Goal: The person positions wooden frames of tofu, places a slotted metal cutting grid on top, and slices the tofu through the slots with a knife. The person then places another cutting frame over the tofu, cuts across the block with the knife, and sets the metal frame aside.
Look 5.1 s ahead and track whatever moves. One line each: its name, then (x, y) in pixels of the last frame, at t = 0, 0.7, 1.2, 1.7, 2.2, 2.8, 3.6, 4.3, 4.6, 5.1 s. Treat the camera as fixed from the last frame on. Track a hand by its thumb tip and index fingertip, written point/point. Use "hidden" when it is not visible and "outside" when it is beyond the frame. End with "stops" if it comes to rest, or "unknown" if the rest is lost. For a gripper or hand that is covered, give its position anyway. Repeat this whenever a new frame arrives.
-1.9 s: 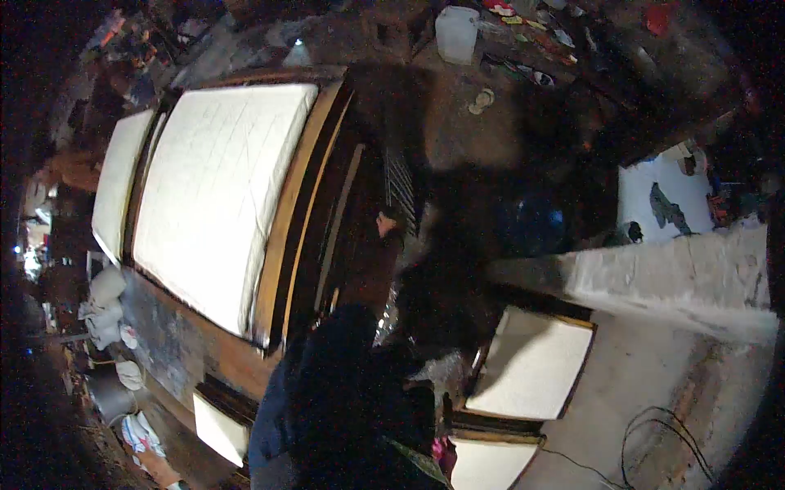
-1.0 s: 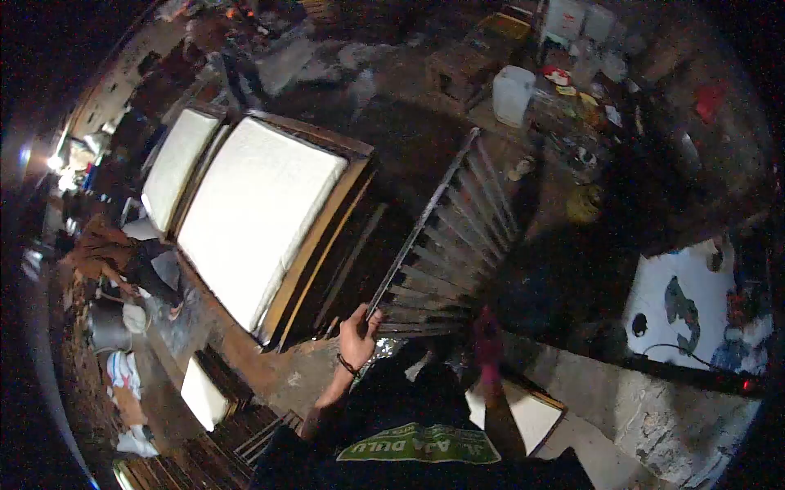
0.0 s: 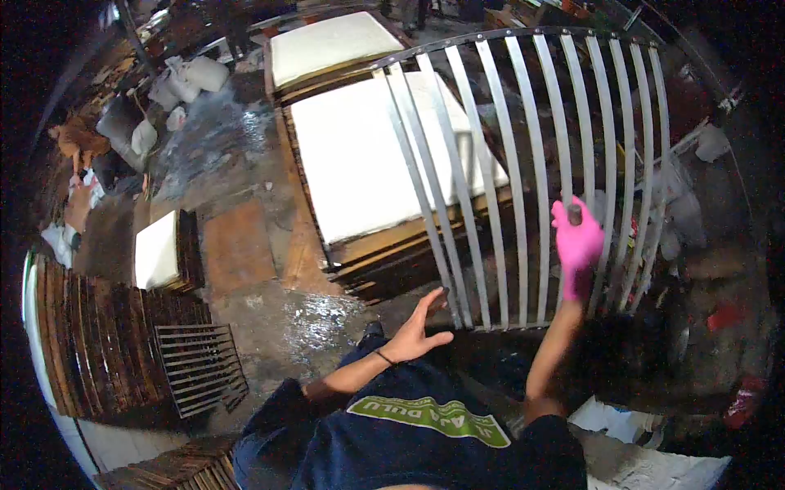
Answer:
slotted metal cutting grid: (540, 178) (417, 127) (382, 138) (385, 138) (384, 141) (388, 140) (387, 151) (394, 148) stops
wooden-handled knife: (573, 213) (432, 97) (493, 122) (493, 134) (490, 138) (508, 162) (507, 185) (555, 156) (495, 133) (346, 66)
left hand: (450, 336)/(437, 288) (357, 223)/(344, 211) (318, 218)/(313, 210) (325, 206)/(311, 198) (324, 220)/(311, 215) (338, 246)/(323, 233) (325, 248)/(307, 239) (288, 182)/(279, 176) (324, 164)/(320, 145) (338, 162)/(328, 144)
right hand: (555, 205)/(569, 199) (428, 99)/(436, 98) (481, 122)/(481, 120) (484, 134)/(487, 128) (480, 139)/(486, 133) (500, 161)/(506, 157) (502, 191)/(508, 167) (546, 148)/(547, 140) (510, 102)/(500, 110) (337, 63)/(338, 70)

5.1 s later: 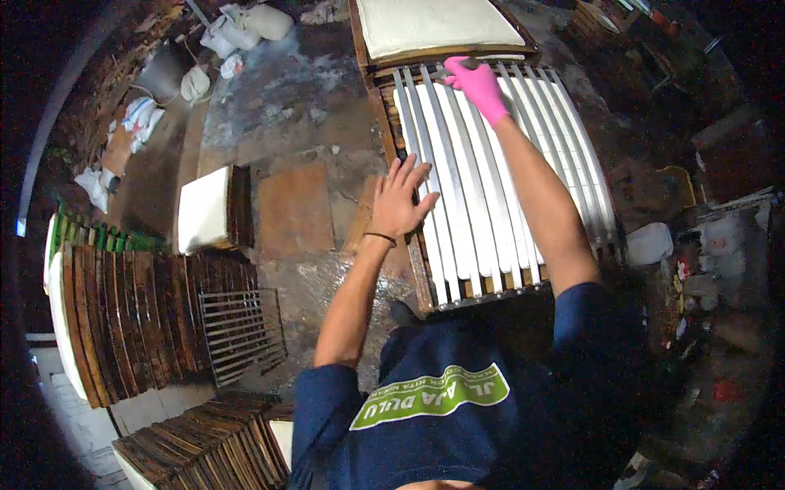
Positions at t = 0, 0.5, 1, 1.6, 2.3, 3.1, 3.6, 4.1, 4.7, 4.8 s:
wooden-handled knife: (456, 67) (426, 110) (475, 322) (456, 52) (495, 311) (459, 85) (545, 278) (473, 73) (576, 248) (575, 155)
left hand: (434, 197)/(423, 168) (423, 181)/(424, 164) (427, 190)/(424, 170) (426, 195)/(424, 171) (428, 193)/(424, 168) (454, 179)/(450, 152) stops
right hand: (446, 63)/(444, 70) (416, 107)/(417, 94) (465, 325)/(466, 302) (441, 52)/(441, 57) (483, 308)/(486, 289) (449, 89)/(450, 85) (534, 271)/(537, 267) (465, 76)/(466, 71) (561, 236)/(564, 230) (564, 147)/(564, 144)

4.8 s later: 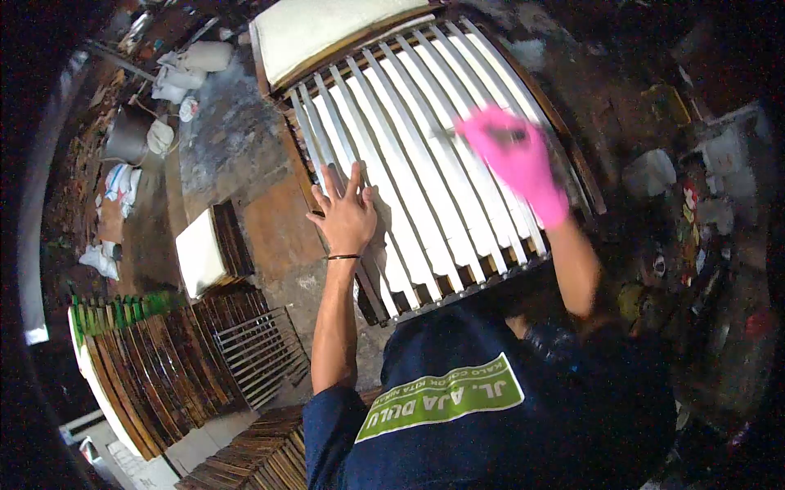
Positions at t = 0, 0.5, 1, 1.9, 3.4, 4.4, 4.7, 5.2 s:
wooden-handled knife: (478, 135) (410, 106) (526, 264) (497, 225) (561, 279) (518, 163) (576, 264) (460, 4)
left hand: (366, 191)/(354, 167) (368, 189)/(356, 165) (368, 190)/(357, 165) (368, 190)/(358, 167) (366, 186)/(355, 164) (483, 164)/(470, 134) stops
right hand: (458, 131)/(460, 125) (401, 111)/(401, 100) (510, 261)/(513, 254) (481, 222)/(482, 202) (550, 282)/(551, 268) (512, 164)/(508, 147) (575, 272)/(575, 257) (453, 7)/(453, 9)

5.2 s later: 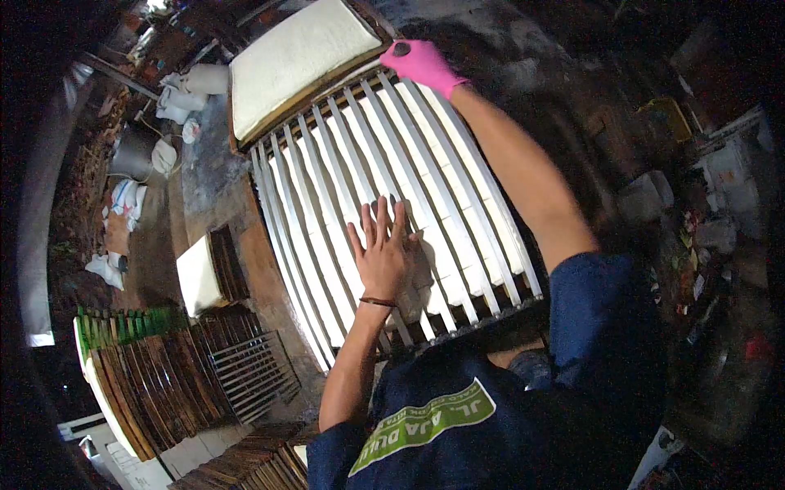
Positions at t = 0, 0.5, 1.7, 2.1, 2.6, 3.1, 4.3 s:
slotted metal cutting grid: (383, 208) (383, 208) (383, 208) (383, 208) (379, 212) (392, 202) (213, 154)
wooden-handled knife: (392, 54) (500, 297) (510, 258) (554, 317) (516, 242) (569, 237) (201, 304)
left hand: (411, 233)/(401, 203) (411, 236)/(404, 204) (410, 234)/(402, 205) (401, 239)/(384, 208) (302, 323)/(296, 320) (289, 331)/(285, 326) (178, 250)/(177, 236)
right hand: (383, 60)/(387, 60) (484, 296)/(485, 278) (498, 257)/(497, 241) (540, 315)/(545, 312) (502, 247)/(515, 229) (547, 238)/(574, 221) (193, 269)/(215, 275)

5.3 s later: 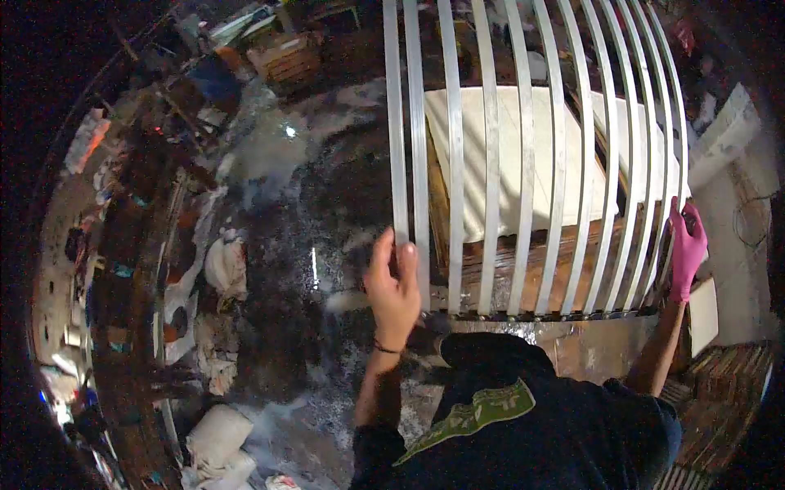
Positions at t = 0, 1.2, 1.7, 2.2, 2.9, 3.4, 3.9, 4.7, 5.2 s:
slotted metal cutting grid: (552, 153) (409, 95) (464, 111) (496, 128) (523, 157) (538, 149) (536, 146) (535, 147) (537, 153)
wooden-handled knife: (689, 223) hidden hidden (548, 198) (564, 259) hidden hidden (515, 279) (499, 263)
left hand: (414, 249)/(398, 230) (355, 41)/(362, 37) (426, 47)/(434, 44) (462, 75)/(469, 73) (478, 101)/(483, 97) (471, 103)/(475, 103) (472, 97)/(478, 97) (447, 103)/(454, 102) (453, 94)/(460, 93)
right hand: (675, 217)/(679, 209) (545, 126)/(537, 136) (570, 188)/(567, 186) (559, 183)/(554, 184) (557, 243)/(563, 258) (554, 252)/(562, 268) (545, 250)/(552, 267) (512, 265)/(524, 279) (500, 252)/(518, 263)

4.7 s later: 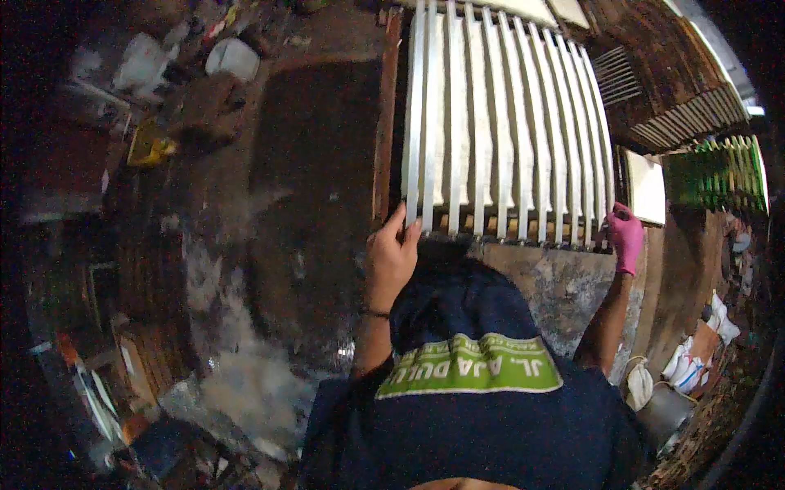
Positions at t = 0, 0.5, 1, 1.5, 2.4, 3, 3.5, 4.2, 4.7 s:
slotted metal cutting grid: (513, 122) (526, 127) (533, 131) (533, 125) (509, 117) stops
wooden-handled knife: (619, 216) (612, 226) (625, 270) (626, 269) (687, 198) outside (444, 80) (532, 120) (462, 12)
left hand: (418, 223)/(399, 206) (401, 208)/(386, 191) (425, 136)/(421, 109) (421, 136)/(414, 112) (420, 76)/(423, 53) (420, 77)/(415, 60) stops
right hand: (609, 213)/(616, 204) (604, 222)/(613, 209) (603, 239)/(620, 211) (606, 238)/(621, 211) (711, 216)/(696, 193) outside (434, 89)/(440, 65) (522, 93)/(519, 103) (448, 12)/(458, 11)

